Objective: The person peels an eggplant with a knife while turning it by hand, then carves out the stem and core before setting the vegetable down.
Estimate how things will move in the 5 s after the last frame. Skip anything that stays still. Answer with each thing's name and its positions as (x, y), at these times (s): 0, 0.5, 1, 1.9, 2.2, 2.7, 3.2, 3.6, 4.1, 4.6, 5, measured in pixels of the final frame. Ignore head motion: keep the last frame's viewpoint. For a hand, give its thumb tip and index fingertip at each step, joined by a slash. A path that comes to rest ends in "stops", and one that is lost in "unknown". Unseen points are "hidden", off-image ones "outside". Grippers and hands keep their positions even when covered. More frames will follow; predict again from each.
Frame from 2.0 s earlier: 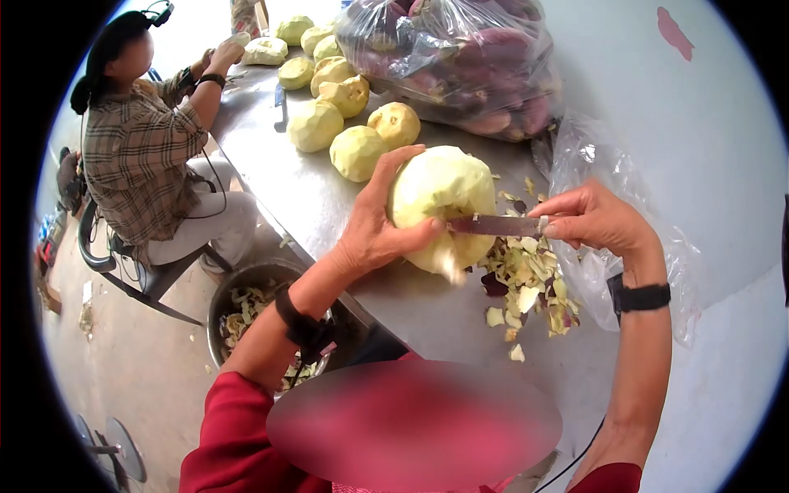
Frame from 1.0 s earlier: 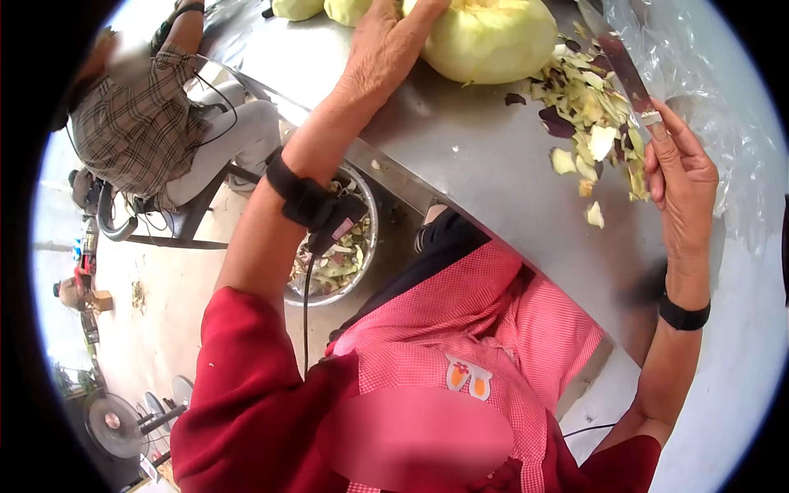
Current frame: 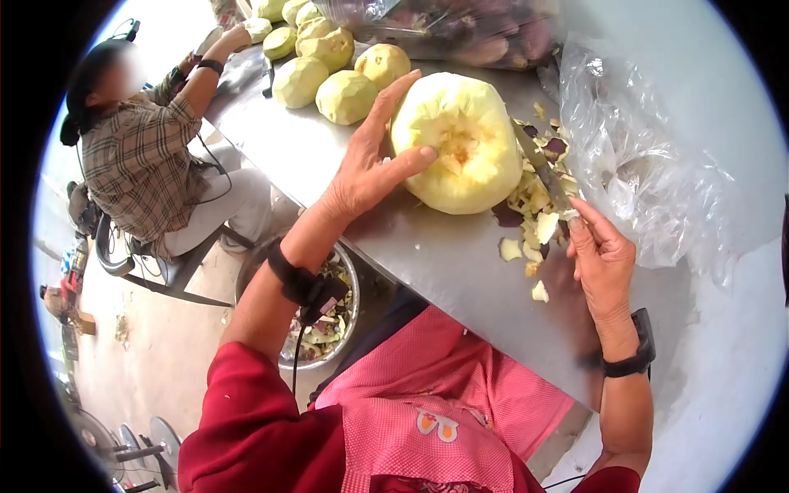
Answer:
large peeled eggplant: (455, 143) (456, 144) (427, 119) (439, 121) stops
paring knife: (546, 176) (547, 177) (540, 217) (513, 202) (489, 192) (486, 197) (518, 205) (503, 185) (485, 186) (510, 197) (480, 179)
left hand: (437, 150)/(417, 71) (439, 158)/(420, 73) (419, 128)/(385, 59) (441, 191)/(392, 60) (445, 199)/(395, 63) (450, 189)/(387, 63) (445, 183)/(390, 64) unknown
right hand: (570, 217)/(568, 195) (574, 218)/(567, 195) (552, 254)/(552, 226) (557, 250)/(546, 219) (524, 246)/(514, 211) (496, 242)/(487, 206) (556, 263)/(543, 224) (545, 241)/(525, 204) (494, 231)/(489, 197) (552, 247)/(537, 210) (503, 231)/(494, 197)

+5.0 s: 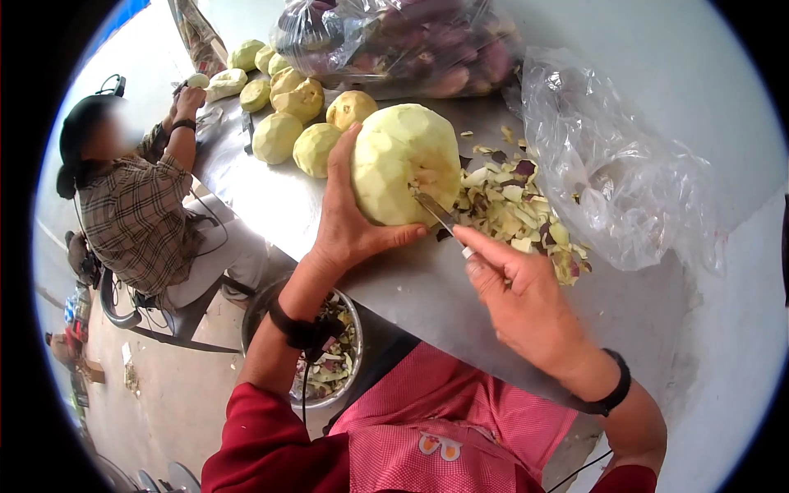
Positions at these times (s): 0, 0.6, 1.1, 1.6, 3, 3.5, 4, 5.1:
paring knife: (445, 221) (467, 224) (483, 243) (437, 234) (479, 222) (477, 224) (474, 226) (484, 250)
left hand: (420, 229)/(352, 122) (424, 229)/(355, 122) (428, 234)/(363, 120) (427, 235)/(362, 122) (425, 230)/(362, 119) (433, 233)/(370, 119) (429, 227)/(362, 121) (427, 232)/(361, 119)
right hand: (471, 266)/(461, 235) (495, 266)/(478, 237) (526, 288)/(509, 257) (448, 282)/(445, 242) (512, 263)/(498, 234) (501, 248)/(482, 226) (499, 264)/(480, 241) (514, 292)/(501, 256)

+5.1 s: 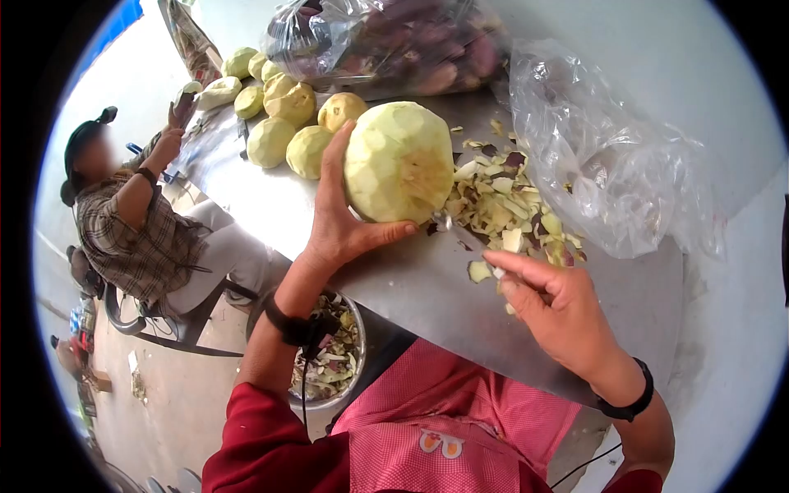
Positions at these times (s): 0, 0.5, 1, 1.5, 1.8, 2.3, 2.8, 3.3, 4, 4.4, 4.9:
large peeled eggplant: (398, 164) (396, 162) (394, 160) (396, 160) (396, 160) (396, 160) (394, 158) (397, 162) (391, 157) (384, 158) (356, 157)
paring knife: (471, 242) (474, 215) (469, 202) (468, 195) (480, 207) (471, 189) (463, 191) (464, 209) (453, 201) (455, 197) (581, 128)
right hand: (503, 282)/(489, 247) (519, 266)/(497, 232) (518, 242)/(499, 218) (531, 235)/(516, 214) (538, 256)/(515, 229) (512, 222)/(493, 200) (490, 231)/(479, 205) (500, 250)/(485, 221) (484, 248)/(471, 216) (474, 242)/(468, 212) (563, 181)/(575, 150)

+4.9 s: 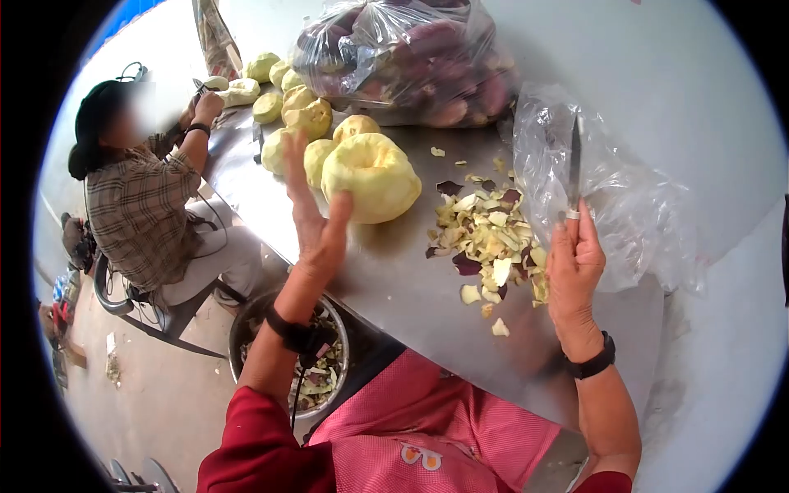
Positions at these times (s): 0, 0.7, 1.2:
paring knife: (574, 173) (577, 175) (537, 186)
left hand: (346, 186)/(286, 132) (292, 181)/(292, 138) (312, 176)/(304, 170)
right hand: (554, 220)/(568, 192) (561, 219)/(572, 194) (527, 234)/(538, 206)

